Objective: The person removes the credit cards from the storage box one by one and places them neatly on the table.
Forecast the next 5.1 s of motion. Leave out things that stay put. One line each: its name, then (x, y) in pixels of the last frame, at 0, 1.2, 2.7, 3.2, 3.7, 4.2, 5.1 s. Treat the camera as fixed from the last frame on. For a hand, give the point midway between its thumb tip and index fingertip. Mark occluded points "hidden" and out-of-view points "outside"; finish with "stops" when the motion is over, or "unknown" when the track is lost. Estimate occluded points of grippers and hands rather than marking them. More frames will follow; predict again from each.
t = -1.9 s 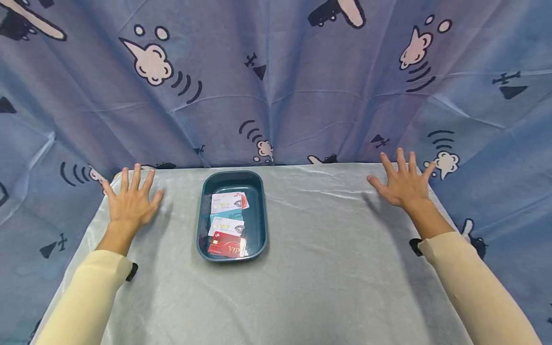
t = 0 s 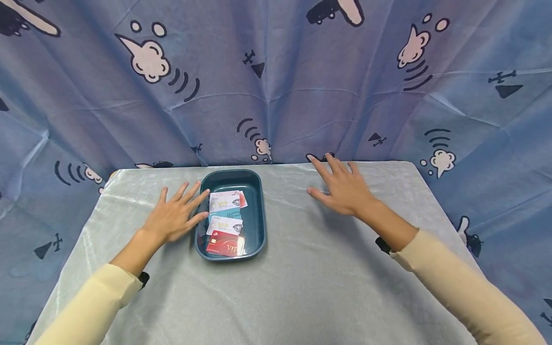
right hand: (318, 173) (265, 185) (243, 207) (240, 209) (236, 204) (236, 206) (236, 211)

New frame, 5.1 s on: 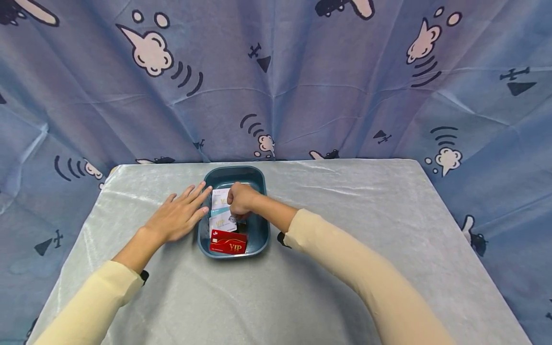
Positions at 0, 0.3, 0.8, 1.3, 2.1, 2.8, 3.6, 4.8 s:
white VIP card: (224, 219) (224, 219) (240, 199) (265, 177) (290, 184) stops
right hand: (239, 209) (240, 209) (258, 189) (283, 167) (309, 175) (314, 178) (297, 167) (245, 191)

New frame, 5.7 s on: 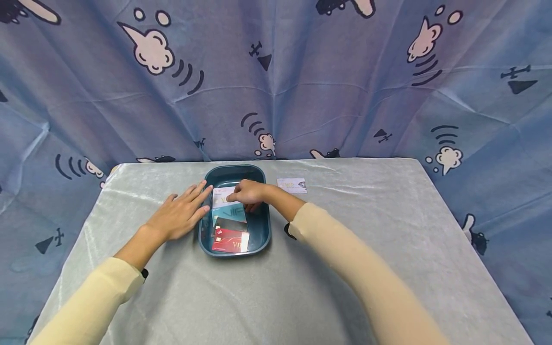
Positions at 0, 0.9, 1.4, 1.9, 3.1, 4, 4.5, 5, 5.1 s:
teal VIP card: (229, 212) (228, 211) (228, 211) (227, 210) (243, 189) (292, 164) (315, 174) (321, 181) (322, 182)
right hand: (240, 197) (239, 196) (239, 195) (238, 196) (262, 179) (312, 153) (335, 163) (343, 173) (344, 174)

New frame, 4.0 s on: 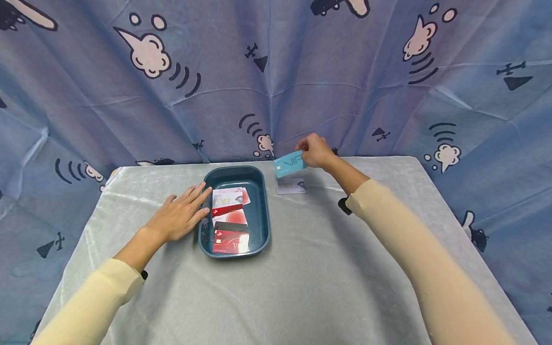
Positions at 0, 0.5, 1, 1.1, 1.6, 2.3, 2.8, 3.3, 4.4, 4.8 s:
teal VIP card: (290, 164) (313, 173) (319, 181) stops
right hand: (310, 153) (333, 163) (341, 172) (342, 174) (342, 178) (339, 171) (303, 165) (270, 185) (246, 230) (243, 229)

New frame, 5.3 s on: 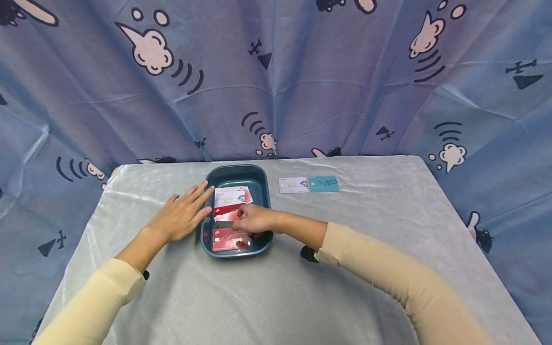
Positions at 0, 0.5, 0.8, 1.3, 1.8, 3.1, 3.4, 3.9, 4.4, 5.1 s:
red VIP card: (230, 240) (229, 238) (230, 238) (229, 236) (227, 236) (240, 211) (257, 190) (278, 180) (292, 184) (296, 198)
right hand: (244, 222) (242, 222) (241, 221) (240, 220) (241, 221) (258, 200) (274, 180) (296, 172) (310, 178) (314, 191)

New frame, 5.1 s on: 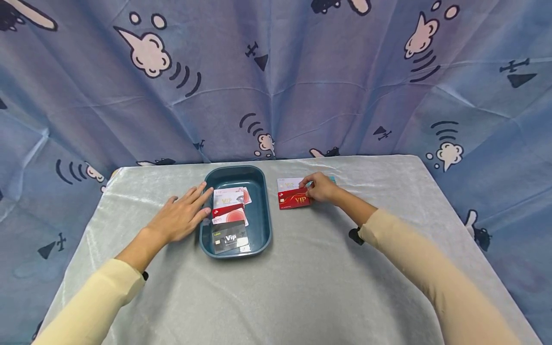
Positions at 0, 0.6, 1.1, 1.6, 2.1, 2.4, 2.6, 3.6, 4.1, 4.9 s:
right hand: (312, 191) (313, 194) (313, 196) (313, 196) (298, 179) (277, 176) (260, 188) (247, 221) (245, 224) (242, 221)

